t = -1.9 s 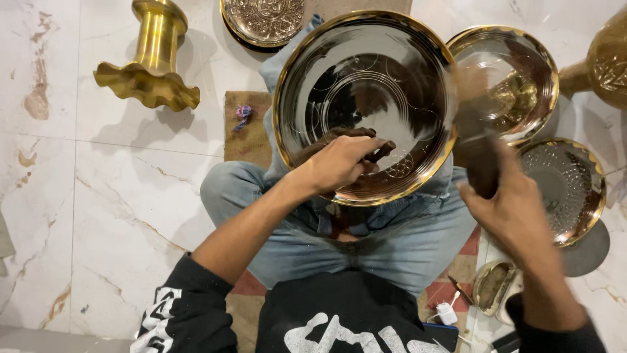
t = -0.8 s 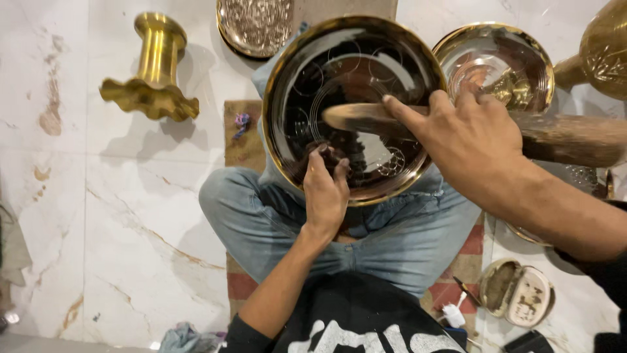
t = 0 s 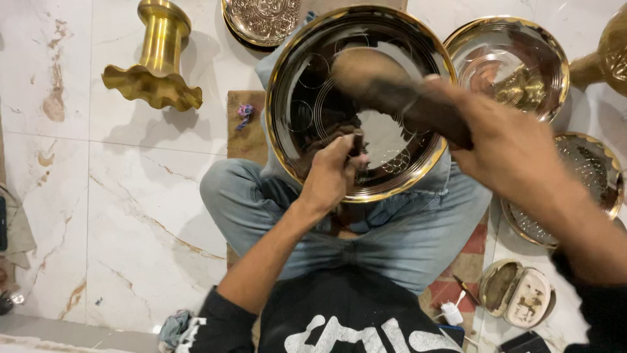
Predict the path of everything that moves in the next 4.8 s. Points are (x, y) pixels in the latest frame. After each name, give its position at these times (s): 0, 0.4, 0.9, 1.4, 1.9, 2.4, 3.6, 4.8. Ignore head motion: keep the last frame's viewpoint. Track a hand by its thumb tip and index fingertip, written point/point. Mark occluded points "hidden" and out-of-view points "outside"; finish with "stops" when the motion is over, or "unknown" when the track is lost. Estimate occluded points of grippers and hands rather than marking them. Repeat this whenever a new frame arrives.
long wooden mallet stick: (446, 116) (496, 176) (457, 239) (501, 217) (488, 160) (472, 122) (463, 107) (487, 136)
small metal engraving chisel: (356, 147) (388, 158) (394, 164) (390, 157) (378, 149) (342, 143) (333, 155) (375, 142)
left hand: (354, 159)/(361, 142) (383, 175)/(403, 152) (396, 181)/(422, 165) (381, 171)/(410, 149) (373, 164)/(388, 138) (351, 153)/(343, 137) (351, 150)/(337, 150) (377, 157)/(374, 141)
right hand: (456, 142)/(431, 75) (461, 195)/(498, 163) (440, 242)/(477, 214) (460, 214)/(523, 201) (459, 179)/(504, 136) (453, 125)/(403, 97) (429, 124)/(387, 71) (470, 159)/(498, 97)

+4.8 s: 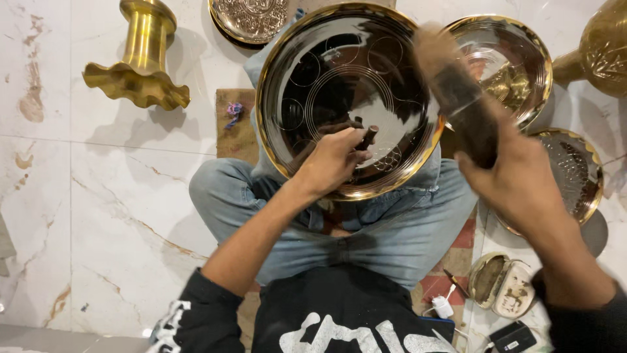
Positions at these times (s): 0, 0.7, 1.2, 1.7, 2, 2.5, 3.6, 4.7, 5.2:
long wooden mallet stick: (475, 132) (446, 228) (425, 234) (502, 204) (518, 132) (472, 131) (461, 207) (455, 117) (462, 120)
small metal engraving chisel: (366, 139) (389, 158) (313, 125) (363, 123) (368, 123) (345, 122) (381, 132) (326, 136) (336, 131)
left hand: (369, 155)/(365, 139) (382, 169)/(406, 157) (328, 131)/(318, 116) (366, 141)/(374, 107) (363, 138)/(379, 111) (357, 134)/(353, 107) (370, 149)/(395, 120) (338, 140)/(327, 131) (341, 141)/(336, 123)
right hand: (460, 156)/(485, 94) (436, 239)/(466, 209) (404, 245)/(445, 220) (455, 222)/(510, 207) (450, 168)/(531, 110) (446, 140)/(435, 79) (430, 222)/(486, 192) (429, 114)/(373, 86) (454, 131)/(406, 82)

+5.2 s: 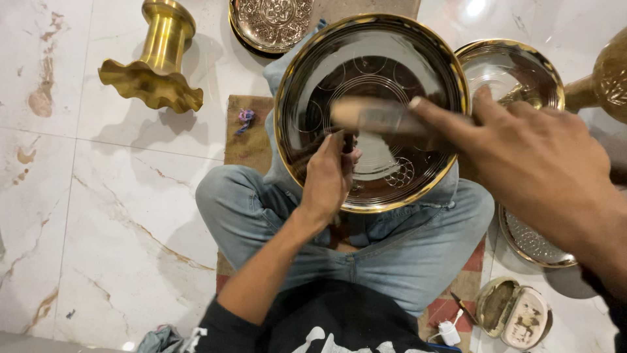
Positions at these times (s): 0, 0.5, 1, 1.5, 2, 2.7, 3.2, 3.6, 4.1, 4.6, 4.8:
long wooden mallet stick: (480, 137) (466, 196) (465, 228) (461, 202) (486, 130) (450, 131) (466, 143) (455, 206) (472, 204) (469, 163) (464, 152)
small metal engraving chisel: (348, 143) (388, 151) (392, 142) (393, 151) (364, 139) (330, 153) (363, 142) (385, 160) (377, 141) (376, 143) (367, 141)
left hand: (353, 153)/(349, 135) (382, 170)/(398, 149) (387, 160)/(405, 130) (381, 164)/(408, 145) (364, 152)/(371, 123) (346, 155)/(330, 150) (365, 159)/(365, 132) (381, 177)/(393, 160) (374, 159)/(387, 127) (372, 160)/(386, 133) (362, 156)/(372, 127)
right hand: (471, 148)/(425, 96) (463, 207)/(486, 162) (443, 238)/(487, 200) (451, 218)/(483, 180) (467, 164)/(463, 101) (443, 146)/(381, 96) (470, 174)/(456, 106) (451, 220)/(471, 188) (450, 224)/(497, 179) (458, 181)/(486, 128) (457, 171)/(470, 104)

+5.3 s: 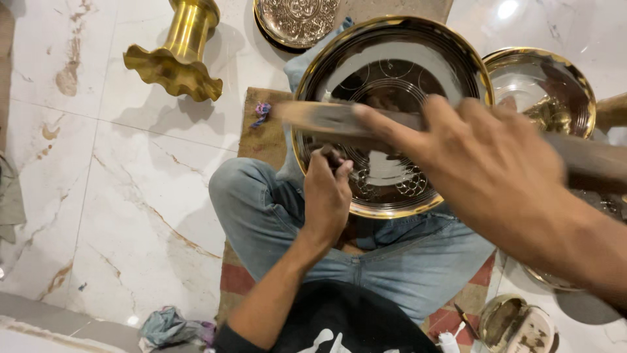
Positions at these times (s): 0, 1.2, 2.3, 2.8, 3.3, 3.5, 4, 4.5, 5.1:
long wooden mallet stick: (460, 142) (480, 187) (504, 165) (459, 142) (427, 153) (436, 167) (477, 235) (455, 191) (490, 212)
small metal engraving chisel: (333, 159) (386, 164) (373, 152) (349, 158) (327, 171) (327, 172) (285, 147) (332, 149) (334, 149)
left hand: (349, 161)/(336, 156) (381, 182)/(387, 159) (371, 171)/(380, 143) (356, 169)/(353, 145) (343, 173)/(330, 167) (345, 170)/(331, 169) (302, 146)/(292, 141) (351, 155)/(339, 150) (353, 152)/(341, 148)
right hand: (444, 151)/(378, 109) (476, 210)/(493, 152) (476, 182)/(526, 127) (451, 169)/(431, 109) (428, 156)/(371, 107) (438, 170)/(381, 130) (435, 241)/(474, 220) (425, 205)/(471, 163) (481, 211)/(455, 171)

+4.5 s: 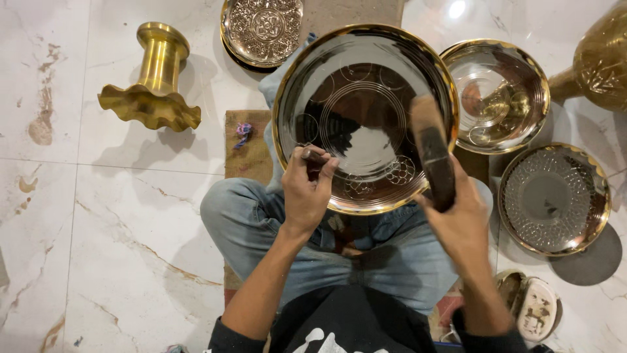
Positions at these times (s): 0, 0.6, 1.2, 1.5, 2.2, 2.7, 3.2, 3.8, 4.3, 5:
long wooden mallet stick: (439, 178) (474, 192) (472, 269) (445, 289) (462, 264) (448, 167) (422, 122) (478, 164) (448, 268) (477, 255)
small metal engraving chisel: (316, 157) (318, 157) (401, 205) (400, 215) (392, 185) (335, 169) (336, 166) (377, 175) (393, 213) (402, 202)
left hand: (336, 160)/(323, 157) (337, 156)/(324, 154) (382, 215)/(421, 209) (378, 219)/(410, 218) (377, 200)/(402, 183) (353, 175)/(334, 157) (349, 174)/(336, 154) (369, 193)/(382, 167) (373, 221)/(400, 213) (387, 217)/(419, 202)
right hand: (413, 196)/(448, 150) (466, 193)/(435, 159) (445, 277)/(453, 268) (430, 298)/(445, 278) (444, 263)/(458, 250) (431, 196)/(441, 128) (425, 149)/(396, 78) (449, 187)/(486, 130) (428, 275)/(462, 252) (442, 262)/(494, 237)

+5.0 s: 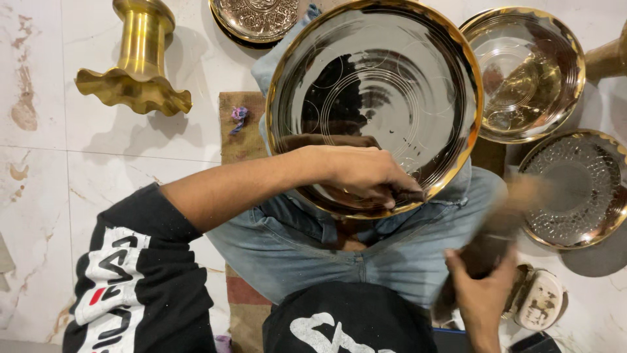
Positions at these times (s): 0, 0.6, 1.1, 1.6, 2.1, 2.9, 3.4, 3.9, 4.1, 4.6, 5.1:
long wooden mallet stick: (485, 250) (471, 214) (477, 137) (466, 138) (493, 204) (483, 241) (491, 221) (473, 146) (482, 136) (465, 118) (475, 158)
small metal engraving chisel: (409, 195) (389, 170) (331, 166) (339, 171) (385, 179) (402, 177) (398, 175) (335, 161) (332, 169) (331, 166) (369, 161)
left hand: (392, 211)/(427, 195) (376, 176)/(404, 159) (349, 170)/(329, 152) (350, 177)/(346, 159) (380, 201)/(398, 177) (389, 197)/(417, 174) (386, 190)/(412, 169) (343, 171)/(336, 149) (352, 172)/(333, 159) (347, 169)/(335, 154) (373, 175)/(379, 151)
right hand: (447, 254)/(505, 234) (460, 233)/(477, 183) (470, 141)/(430, 99) (466, 150)/(418, 120) (457, 214)/(496, 180) (445, 253)/(485, 234) (462, 227)/(489, 204) (483, 163)/(453, 107) (472, 136)/(418, 94) (442, 131)/(380, 97) (481, 185)/(457, 133)

